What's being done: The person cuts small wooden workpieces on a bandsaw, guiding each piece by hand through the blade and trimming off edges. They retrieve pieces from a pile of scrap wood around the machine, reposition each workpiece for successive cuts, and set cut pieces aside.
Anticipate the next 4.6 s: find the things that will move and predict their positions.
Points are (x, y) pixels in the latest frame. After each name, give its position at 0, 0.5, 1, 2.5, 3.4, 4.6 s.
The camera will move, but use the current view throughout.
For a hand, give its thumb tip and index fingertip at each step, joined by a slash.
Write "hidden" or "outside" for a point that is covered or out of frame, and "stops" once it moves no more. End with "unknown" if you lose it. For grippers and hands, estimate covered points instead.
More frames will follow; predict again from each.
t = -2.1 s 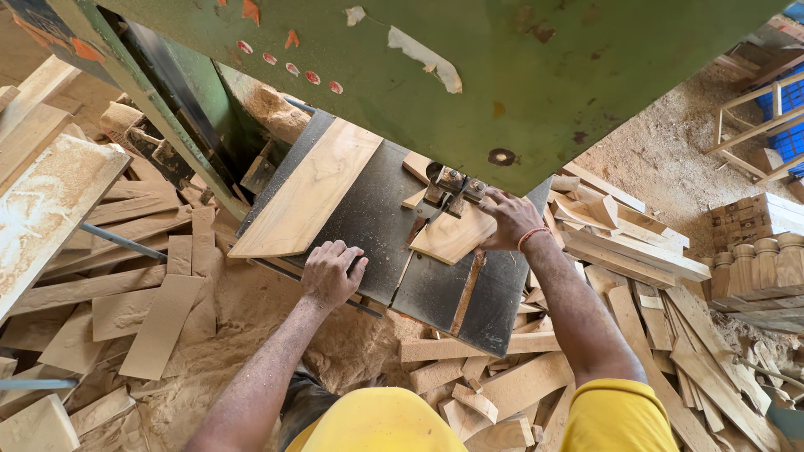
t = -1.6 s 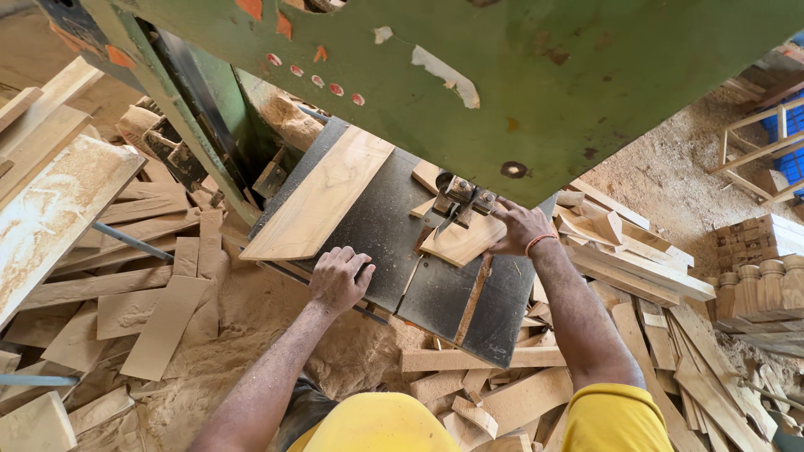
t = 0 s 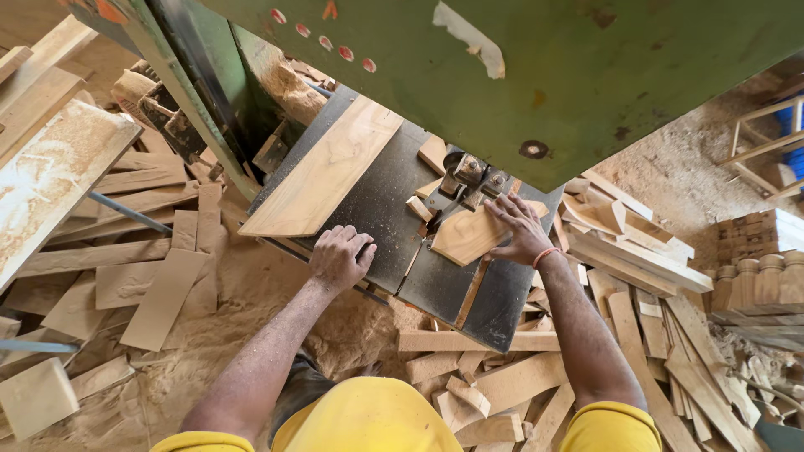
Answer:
short wooden workpiece with shaped end: (485, 229) (480, 228) (480, 232) (497, 230) (481, 242) (477, 253)
right hand: (487, 260)/(487, 202) (481, 256)/(484, 200) (474, 262)/(484, 206) (475, 250)/(509, 218) (466, 268)/(494, 221) (455, 270)/(496, 236)

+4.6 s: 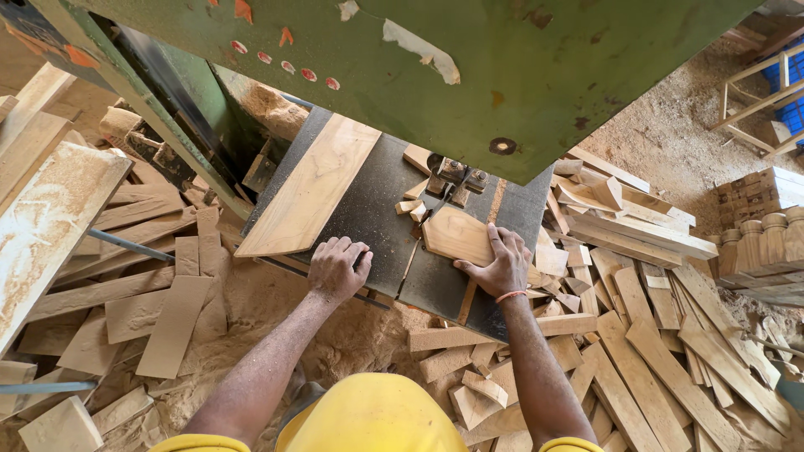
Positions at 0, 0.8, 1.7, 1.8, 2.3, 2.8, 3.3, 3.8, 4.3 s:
short wooden workpiece with shaped end: (475, 245) (473, 249) (472, 252) (470, 254) (465, 257) (461, 263) (458, 265) (465, 261) (454, 273)
right hand: (455, 265)/(491, 226) (448, 264)/(494, 234) (444, 264)/(495, 247) (443, 265)/(494, 250) (438, 266)/(491, 256) (437, 280)/(488, 263) (446, 295)/(480, 271) (449, 293)/(482, 268) (447, 313)/(474, 276)

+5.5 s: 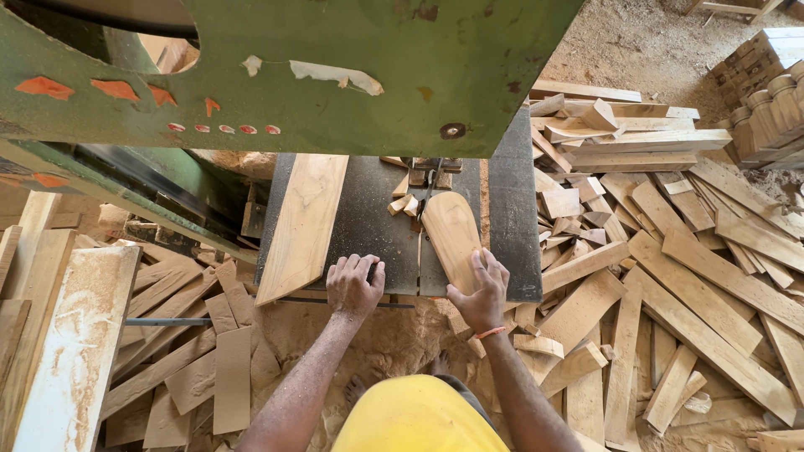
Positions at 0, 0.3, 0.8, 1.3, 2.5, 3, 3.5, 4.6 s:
short wooden workpiece with shaped end: (459, 250) (456, 248) (453, 248) (452, 243) (448, 238) (448, 237) (447, 232) (446, 220)
right hand: (452, 288)/(476, 252) (445, 286)/(471, 253) (437, 284)/(464, 255) (434, 279)/(462, 251) (423, 269)/(456, 245) (419, 270)/(454, 246) (418, 264)/(453, 241) (418, 251)/(452, 231)

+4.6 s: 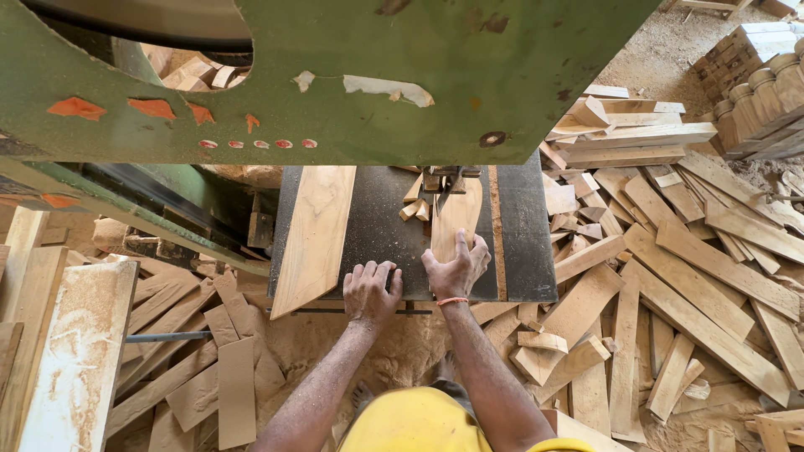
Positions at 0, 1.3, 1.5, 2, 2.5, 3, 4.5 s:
short wooden workpiece with shaped end: (455, 221) (453, 207) (453, 205) (453, 202) (452, 214) (453, 212) (453, 205)
right hand: (428, 253)/(462, 232) (428, 237)/(460, 215) (428, 234)/(459, 212) (424, 232)/(468, 206) (422, 260)/(470, 230) (422, 259)/(465, 229) (424, 248)/(461, 222)

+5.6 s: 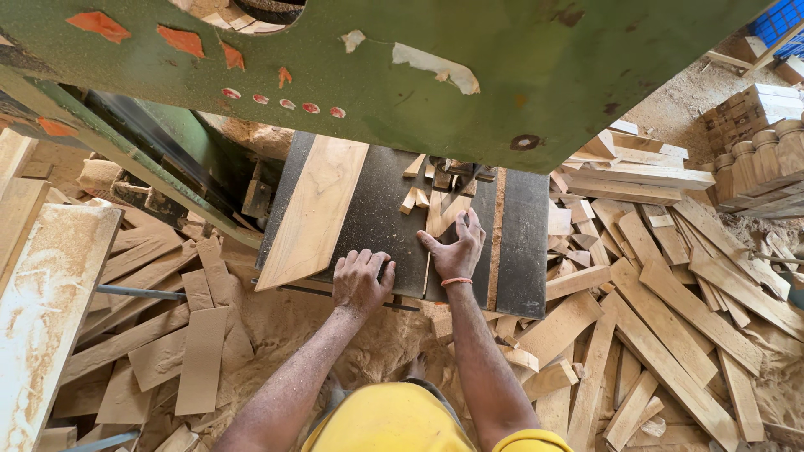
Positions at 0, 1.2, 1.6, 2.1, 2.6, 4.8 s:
short wooden workpiece with shaped end: (455, 201) hidden hidden hidden hidden outside
right hand: (419, 236)/(462, 215) (479, 207)/(497, 186) (460, 149)/(451, 146) (441, 153)/(441, 150) (436, 144)/(445, 137) outside

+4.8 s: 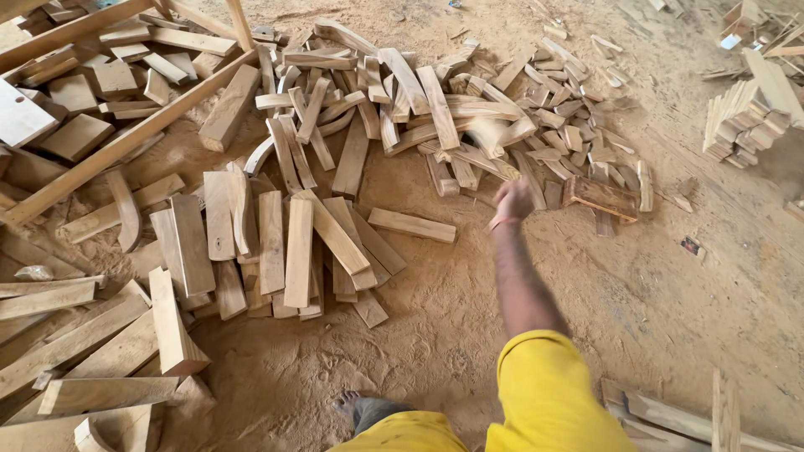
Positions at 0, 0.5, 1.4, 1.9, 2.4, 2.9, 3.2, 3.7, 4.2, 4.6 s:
right hand: (503, 175)/(499, 166) (335, 397)/(333, 391) outside outside outside outside outside outside outside outside

